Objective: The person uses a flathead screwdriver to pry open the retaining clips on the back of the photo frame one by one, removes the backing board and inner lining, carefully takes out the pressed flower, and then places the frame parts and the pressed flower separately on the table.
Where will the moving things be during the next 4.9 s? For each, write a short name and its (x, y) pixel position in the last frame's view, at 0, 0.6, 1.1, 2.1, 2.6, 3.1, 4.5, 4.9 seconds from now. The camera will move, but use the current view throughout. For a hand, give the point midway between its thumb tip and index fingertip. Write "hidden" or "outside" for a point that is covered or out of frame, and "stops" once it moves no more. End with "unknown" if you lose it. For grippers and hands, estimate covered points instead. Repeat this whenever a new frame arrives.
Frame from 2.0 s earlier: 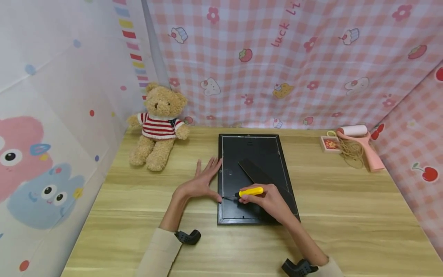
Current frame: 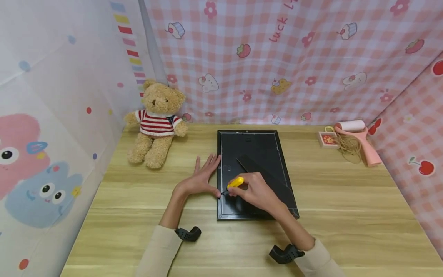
yellow-handled screwdriver: (233, 185) (223, 184) (276, 143) (286, 135) (304, 150) (309, 166) (295, 165) (252, 165)
left hand: (221, 171) (220, 171) (220, 177) (217, 194) (197, 179) (203, 162) (212, 166) (214, 168)
right hand: (227, 187) (222, 186) (261, 145) (278, 139) (294, 153) (301, 169) (283, 157) (248, 162)

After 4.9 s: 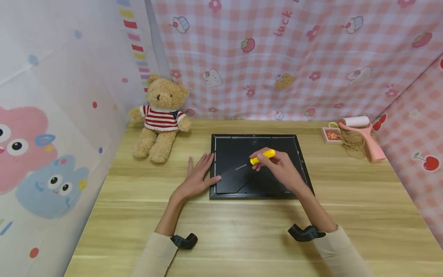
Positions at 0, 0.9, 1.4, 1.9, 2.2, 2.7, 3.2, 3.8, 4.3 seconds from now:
yellow-handled screwdriver: (255, 160) (230, 160) (232, 163) (234, 167) (231, 165) (227, 165) (225, 167) (216, 166) (237, 156)
right hand: (251, 157) (226, 161) (228, 163) (230, 166) (226, 166) (220, 168) (217, 169) (213, 170) (232, 154)

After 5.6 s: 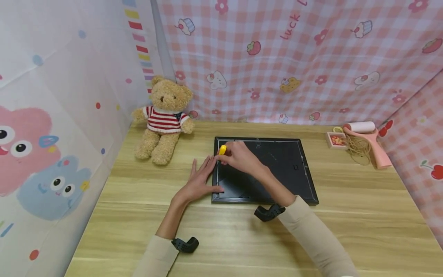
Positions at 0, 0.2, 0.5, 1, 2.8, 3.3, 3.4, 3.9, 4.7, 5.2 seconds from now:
yellow-handled screwdriver: (221, 152) (231, 151) (239, 149) (234, 148) hidden hidden hidden (381, 194) stops
black photo frame: (262, 169) (262, 169) (262, 169) (262, 169) (262, 169) (262, 169) (262, 169) (261, 170) (253, 181) (249, 181)
black backing board with stand: (262, 169) (262, 169) (262, 169) (262, 169) (262, 169) (262, 169) (262, 169) (261, 170) (253, 181) (249, 181)
right hand: (218, 157) (224, 153) (234, 148) (229, 147) unknown

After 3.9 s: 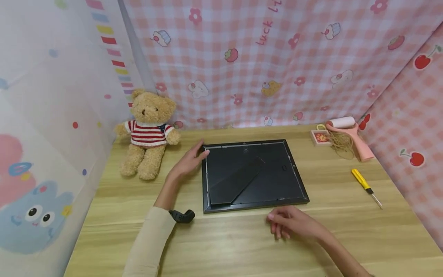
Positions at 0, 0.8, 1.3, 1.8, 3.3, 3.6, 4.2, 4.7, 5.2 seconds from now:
black photo frame: (250, 174) (243, 186) (239, 186) stops
black backing board with stand: (250, 174) (243, 186) (239, 186) (238, 187) (237, 188) (237, 188) (237, 188) (237, 185) (235, 183)
left hand: (206, 145) (202, 176) (202, 190) (203, 175) (205, 174) (205, 175) (206, 176) (208, 181) (205, 176)
right hand: (267, 217) (275, 190) (267, 174) (265, 170) (239, 173) (239, 174) (239, 173) (239, 173) (257, 164)

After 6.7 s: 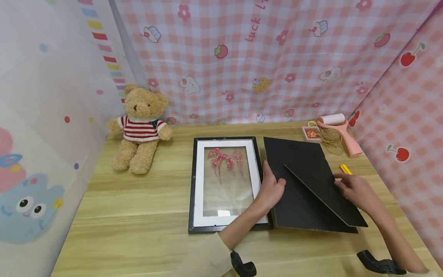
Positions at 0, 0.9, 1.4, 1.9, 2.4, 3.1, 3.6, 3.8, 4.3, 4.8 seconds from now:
black backing board with stand: (306, 183) (321, 188) stops
pale pink pressed flower sprig: (239, 161) (239, 161) (239, 161) (239, 161) (239, 161) (239, 161) (238, 161) (238, 161) (237, 160) (242, 150)
left hand: (270, 167) (294, 174) (295, 176) (295, 176) (248, 166) (200, 172) stops
right hand: (326, 177) (343, 180) (339, 185) (340, 182) (277, 159) (242, 172) (243, 174) (242, 174) (242, 174) (246, 167)

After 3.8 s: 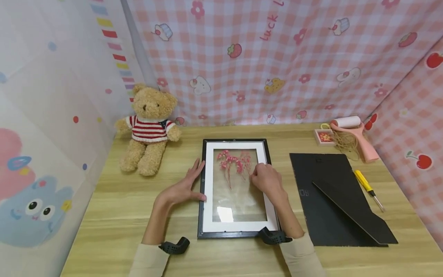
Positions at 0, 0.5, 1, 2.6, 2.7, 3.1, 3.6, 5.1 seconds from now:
pale pink pressed flower sprig: (247, 163) (247, 162) (252, 152) (301, 133) stops
bright pink pressed flower sprig: (239, 166) (239, 166) (239, 166) (239, 166) (239, 166) (239, 166) (239, 166) (260, 154)
right hand: (252, 177) (252, 176) (257, 170) (306, 140) (301, 137) (259, 153) (243, 172) (264, 164)

